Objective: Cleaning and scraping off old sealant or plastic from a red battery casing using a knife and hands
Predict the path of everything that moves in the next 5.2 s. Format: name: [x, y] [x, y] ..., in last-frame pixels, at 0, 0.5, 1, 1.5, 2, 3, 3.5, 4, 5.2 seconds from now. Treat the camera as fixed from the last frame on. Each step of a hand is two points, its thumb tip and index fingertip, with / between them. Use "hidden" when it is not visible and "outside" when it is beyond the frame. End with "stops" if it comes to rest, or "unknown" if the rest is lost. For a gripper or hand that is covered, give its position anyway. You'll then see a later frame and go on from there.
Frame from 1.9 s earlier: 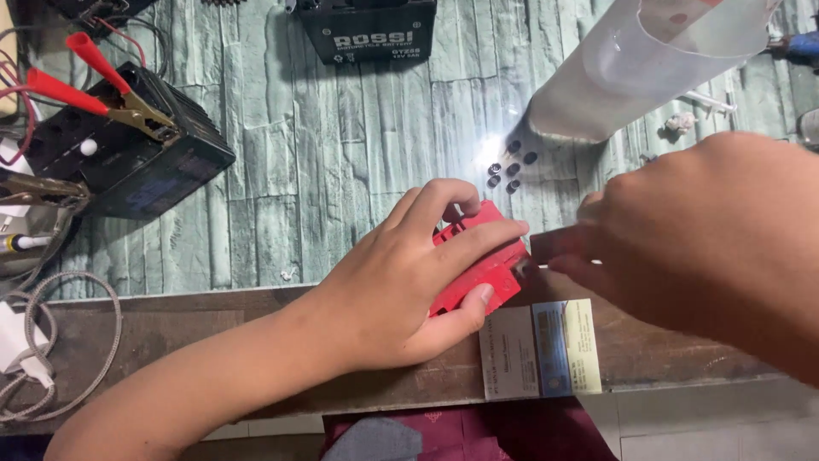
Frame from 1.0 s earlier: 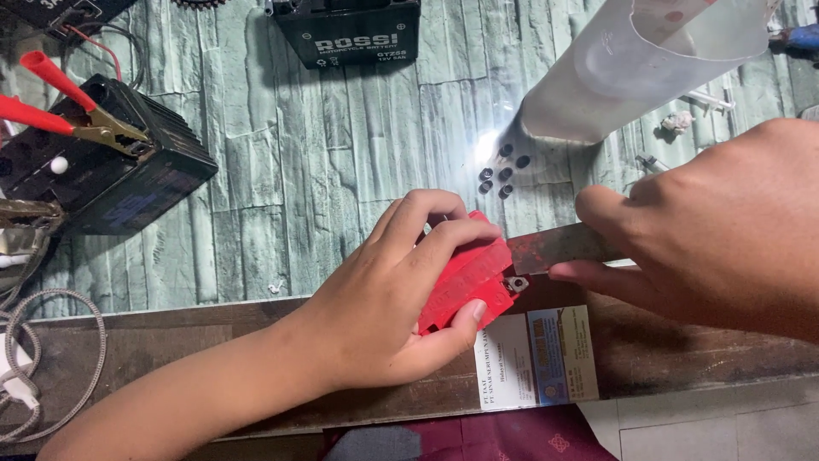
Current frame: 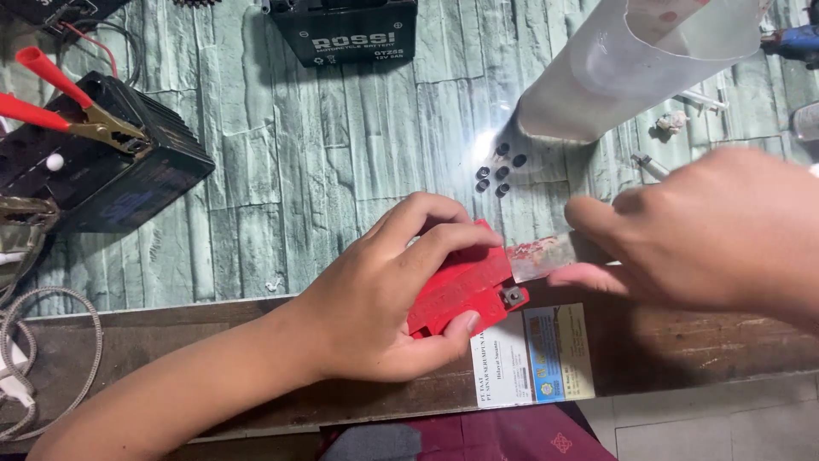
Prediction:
red-topped battery: [458, 287] [457, 289] [460, 290] [460, 292] [459, 291] [427, 341] [425, 329] [427, 331] [436, 329]
long flat metal blade: [557, 254] [570, 256] [575, 271] [575, 286] [556, 286] [563, 293] [562, 289] [564, 290] [602, 285]
left hand: [473, 318]/[491, 238] [474, 318]/[491, 239] [472, 319]/[505, 243] [470, 317]/[510, 254] [468, 317]/[508, 254] [509, 301]/[496, 265] [540, 337]/[533, 252] [541, 349]/[519, 258] [544, 343]/[510, 261]
right hand: [560, 284]/[633, 232] [556, 291]/[633, 253] [563, 294]/[667, 278] [556, 303]/[670, 299] [522, 303]/[656, 311] [548, 320]/[633, 299] [552, 321]/[635, 300] [552, 322]/[633, 297] [590, 313]/[678, 298]

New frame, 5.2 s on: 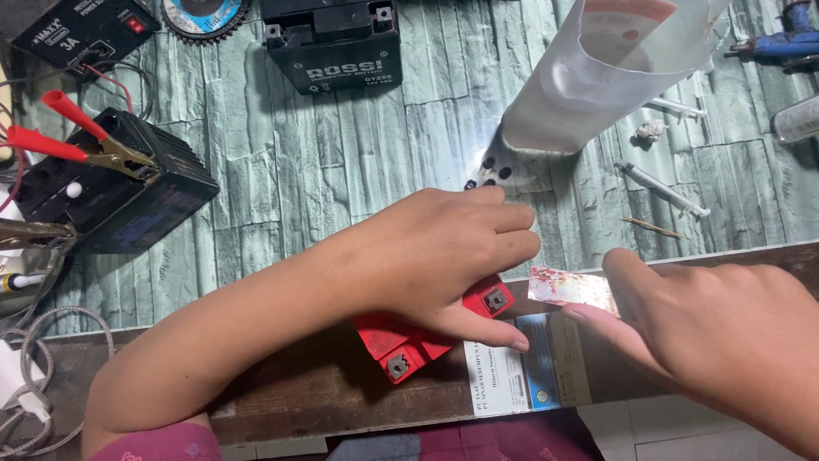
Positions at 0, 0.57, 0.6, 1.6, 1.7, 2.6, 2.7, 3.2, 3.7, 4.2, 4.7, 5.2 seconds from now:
red-topped battery: [422, 336] [421, 339] [421, 338] [422, 345] [420, 344] [426, 345] [431, 343] [444, 330] [412, 346] [416, 347] [432, 350] [456, 306]
long flat metal blade: [586, 291] [573, 270] [570, 267] [561, 248] [561, 247] [563, 249] [560, 248] [588, 253] [639, 268] stops
red battery cap strip: [386, 330] [386, 330] [386, 330] hidden hidden hidden hidden hidden hidden hidden hidden [442, 301]
left hand: [523, 347]/[491, 270] [523, 348]/[498, 269] [522, 347]/[498, 267] [539, 325]/[501, 261] [540, 328]/[506, 257] [539, 312]/[498, 268] [507, 306]/[505, 262] [455, 286]/[467, 278] [509, 259]/[474, 290] [530, 306]/[463, 301] [521, 324]/[465, 300] [441, 315]/[408, 331]
right hand: [578, 319]/[663, 301] [561, 297]/[622, 267] [560, 292]/[615, 264] [558, 268]/[594, 250] [559, 267]/[594, 248] [560, 269]/[597, 254] [559, 269]/[595, 255] [533, 301]/[551, 229] [456, 354]/[432, 252] [457, 333]/[449, 267] [458, 351]/[455, 267] [460, 360]/[443, 256]

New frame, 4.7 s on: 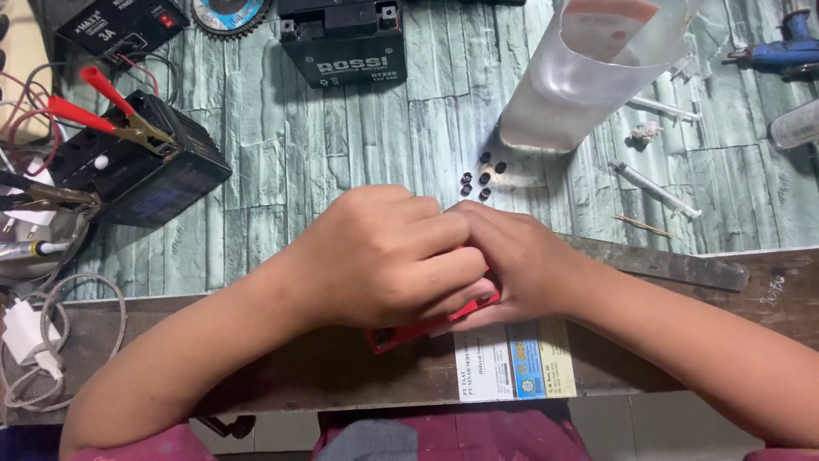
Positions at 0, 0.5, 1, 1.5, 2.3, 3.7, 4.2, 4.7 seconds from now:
red-topped battery: [416, 328] [441, 287] [436, 291] [436, 290] [407, 290] [419, 298] stops
red battery cap strip: hidden [422, 280] [412, 288] [417, 284] [400, 296] [442, 303] hidden hidden
left hand: [492, 294]/[443, 272] [419, 283]/[389, 297] [421, 302]/[396, 298] [413, 297]/[402, 293] [415, 383]/[380, 252] [425, 382]/[431, 234] [430, 371]/[443, 254] [432, 371]/[443, 254]
right hand: [441, 330]/[443, 251] [442, 338]/[431, 239] [452, 337]/[438, 241] [446, 339]/[435, 244] [440, 280]/[442, 254] [504, 245]/[514, 284] [477, 277]/[502, 304] [476, 270]/[479, 276]

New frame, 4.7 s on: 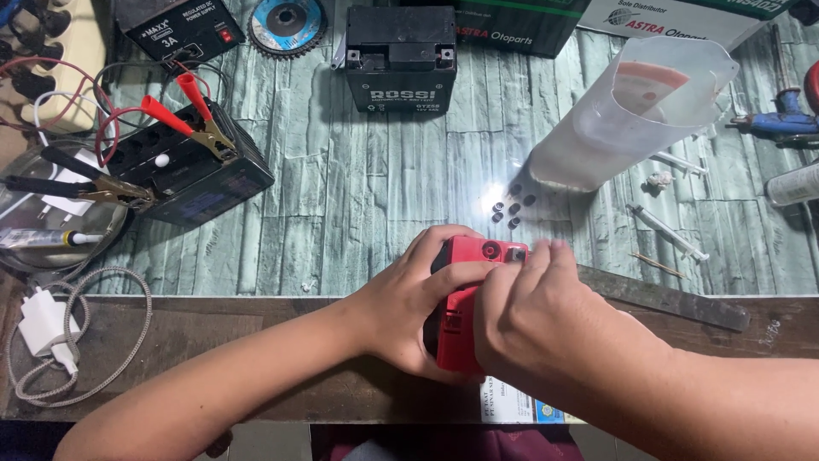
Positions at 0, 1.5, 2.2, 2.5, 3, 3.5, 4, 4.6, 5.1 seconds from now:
red-topped battery: [467, 307] [458, 319] [461, 291] [461, 299] [467, 309] [469, 307] [467, 308] [476, 283] [490, 319]
red battery cap strip: hidden hidden hidden hidden hidden hidden hidden [476, 283] [508, 308]
left hand: [471, 384]/[495, 272] [472, 385]/[481, 245] [471, 387]/[486, 251] [467, 386]/[498, 270] [472, 383]/[498, 270] [472, 381]/[496, 272] [472, 387]/[489, 264] [432, 324]/[467, 231] [516, 381]/[509, 288]
right hand: [524, 289]/[524, 296] [510, 289]/[509, 265] [540, 333]/[514, 339] [531, 313]/[519, 333] [535, 319]/[526, 314] [511, 310]/[522, 323] [511, 308]/[507, 287] [516, 314]/[475, 236] [481, 352]/[489, 274]

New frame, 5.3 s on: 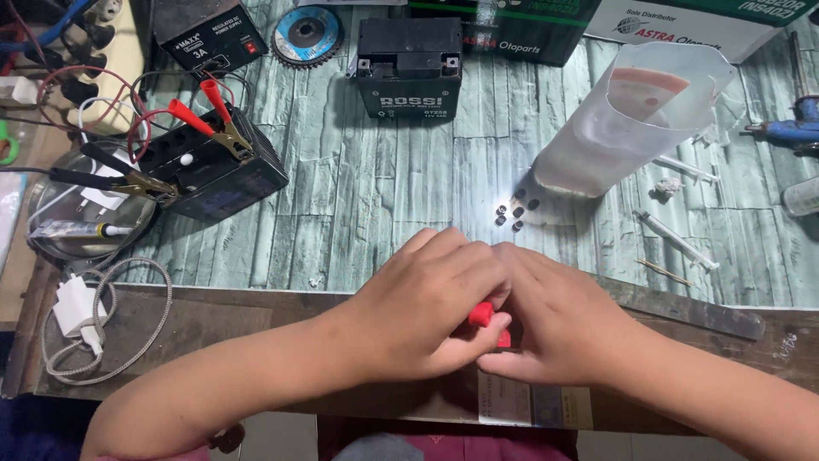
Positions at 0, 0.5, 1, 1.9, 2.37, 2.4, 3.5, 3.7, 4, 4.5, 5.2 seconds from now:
red-topped battery: [486, 330] [488, 314] [485, 345] [461, 310] [456, 306] [447, 300] [437, 298] [430, 298] [443, 330] [433, 331] [419, 291]
red battery cap strip: [480, 314] hidden hidden [462, 310] [449, 301] [433, 300] [423, 297] [426, 293] [421, 291] [412, 288] [402, 283]
left hand: [501, 320]/[484, 301] [474, 306]/[466, 323] [467, 307]/[439, 303] [482, 332]/[417, 309] [472, 328]/[407, 309] [464, 327]/[398, 308] [436, 307]/[390, 288] [409, 282]/[436, 273] [430, 295]/[415, 289] [443, 311]/[401, 293] [399, 301]/[352, 301]
right hand: [480, 341]/[494, 302] [465, 358]/[483, 291] [451, 368]/[463, 234] [438, 342]/[471, 277] [446, 351]/[470, 270] [446, 350]/[469, 267] [447, 347]/[443, 245] [441, 336]/[438, 241] [410, 329]/[443, 272] [412, 343]/[415, 253] [412, 337]/[407, 248]

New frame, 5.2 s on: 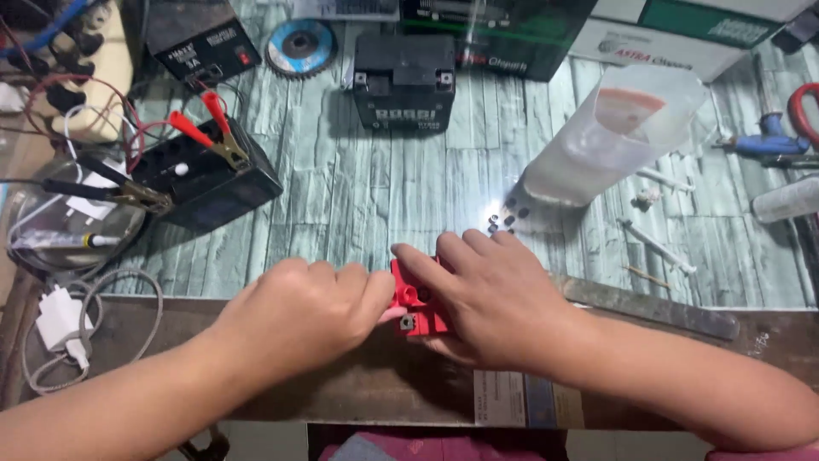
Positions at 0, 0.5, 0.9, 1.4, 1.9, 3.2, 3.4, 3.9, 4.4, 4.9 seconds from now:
red-topped battery: [420, 302] [429, 332] [419, 325] [406, 317] [405, 319] [447, 284] [469, 275] stops
red battery cap strip: [402, 296] [329, 312] hidden hidden hidden [389, 299] [436, 302] [468, 299] [492, 282] [508, 246]
left hand: [399, 313]/[353, 314] [395, 322]/[405, 276] [411, 324]/[378, 307] [418, 328]/[366, 323] [412, 328]/[363, 326] [408, 325]/[419, 298] [459, 320]/[473, 299] [486, 280]/[489, 265] [485, 284]/[500, 268] [453, 245]/[461, 213]
right hand: [412, 349]/[406, 262] [414, 354]/[412, 258] [388, 345]/[400, 264] [390, 348]/[410, 289] [391, 353]/[405, 289] [429, 325]/[425, 265] [476, 310]/[487, 287] [502, 287]/[515, 267] [513, 289]/[527, 282] [567, 270]/[600, 260]

